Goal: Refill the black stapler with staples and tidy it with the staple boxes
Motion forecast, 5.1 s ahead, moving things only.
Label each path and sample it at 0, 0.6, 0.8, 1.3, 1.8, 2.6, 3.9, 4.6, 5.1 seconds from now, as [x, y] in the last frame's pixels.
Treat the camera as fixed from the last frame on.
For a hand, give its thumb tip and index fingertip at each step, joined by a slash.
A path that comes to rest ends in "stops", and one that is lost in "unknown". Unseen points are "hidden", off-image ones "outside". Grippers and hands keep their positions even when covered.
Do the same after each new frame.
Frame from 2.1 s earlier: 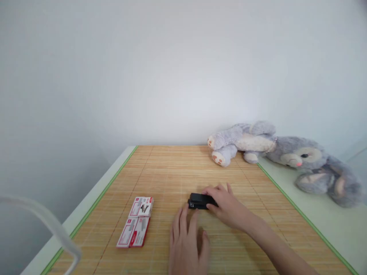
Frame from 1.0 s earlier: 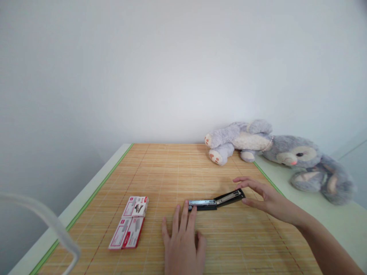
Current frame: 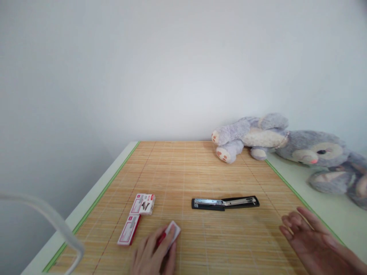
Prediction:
black stapler: [224, 203] [224, 203] [224, 203] [224, 203] [224, 203] [224, 203] [223, 204] [225, 219] [223, 222]
red and white staple box: [170, 234] [220, 233] [217, 232] [220, 234] [204, 234] [216, 234] [215, 242] stops
strip of silver staples: hidden hidden hidden hidden hidden [223, 232] hidden [213, 218] [208, 220]
left hand: [174, 245]/[181, 227] [216, 244]/[218, 210] [207, 248]/[209, 219] [194, 244]/[200, 227] [195, 243]/[200, 227] [195, 243]/[200, 227] [197, 215]/[198, 202] [201, 229]/[204, 216] [201, 229]/[203, 215]
right hand: [301, 232]/[278, 209] [236, 225]/[225, 236] [237, 234]/[232, 231] [234, 246]/[227, 232] [210, 232]/[207, 236] [229, 234]/[230, 240] [217, 240]/[211, 239] [215, 222]/[210, 216] [216, 230]/[211, 225]

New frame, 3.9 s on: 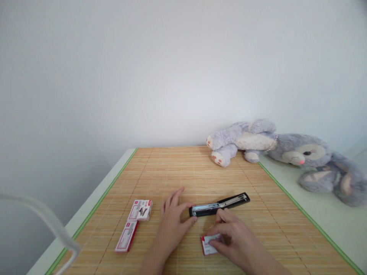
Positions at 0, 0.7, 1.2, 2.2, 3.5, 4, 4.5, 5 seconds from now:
black stapler: [218, 206] [219, 221] [218, 224] [213, 221] [220, 213] [221, 214] [216, 222] [214, 222]
red and white staple box: [211, 244] [214, 244] [214, 244] [214, 244] [214, 244] [199, 233] [201, 231] [204, 233]
left hand: [194, 219]/[195, 206] [198, 232]/[200, 219] [198, 232]/[200, 219] [196, 231]/[198, 220] [206, 257]/[208, 223] [205, 251]/[197, 216] [207, 248]/[204, 222] [206, 248]/[207, 223]
right hand: [213, 242]/[207, 241] [210, 224]/[206, 219] [211, 232]/[206, 228] [230, 214]/[226, 204] [225, 217]/[231, 219] [221, 229]/[223, 217] [228, 248]/[213, 216] [221, 248]/[212, 220]

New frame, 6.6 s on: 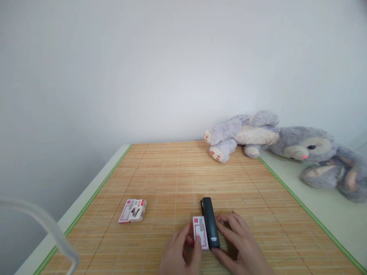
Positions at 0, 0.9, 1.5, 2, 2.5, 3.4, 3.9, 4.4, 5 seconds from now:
black stapler: [210, 222] [210, 222] [210, 222] [210, 222] [210, 222] [210, 222] [209, 223] [209, 223] [263, 215]
white staple box with pink border: [126, 211] [126, 211] [190, 230] [198, 233] [199, 232] [199, 232] [199, 232] [199, 229] [255, 218]
small white box with stapler picture: [137, 211] [137, 211] [137, 211] [137, 211] [137, 211] [194, 205] [195, 207] [196, 207] [242, 201]
left hand: [195, 236]/[192, 226] [131, 220]/[120, 211] [193, 240]/[183, 219] [203, 245]/[192, 222] unknown
right hand: [217, 248]/[210, 224] [218, 246]/[211, 223] [217, 246]/[210, 222] [216, 247]/[210, 223] [216, 249]/[209, 224] [210, 252]/[209, 224] [210, 253]/[209, 223] [211, 250]/[203, 231] [265, 240]/[256, 229]

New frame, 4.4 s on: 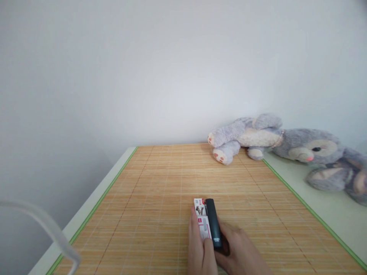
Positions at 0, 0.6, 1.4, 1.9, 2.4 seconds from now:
black stapler: [213, 223] [266, 216] [283, 217] stops
white staple box with pink border: [204, 229] [260, 219] [277, 225] stops
small white box with stapler picture: [200, 208] [246, 202] [260, 202] stops
left hand: [203, 235]/[192, 212] [270, 230]/[243, 207] [269, 236]/[259, 201] [269, 235]/[259, 200] [201, 226]/[194, 202]
right hand: [216, 249]/[207, 231] [269, 241]/[261, 230] [281, 243]/[276, 233] [279, 241]/[274, 231] [253, 249]/[244, 217]

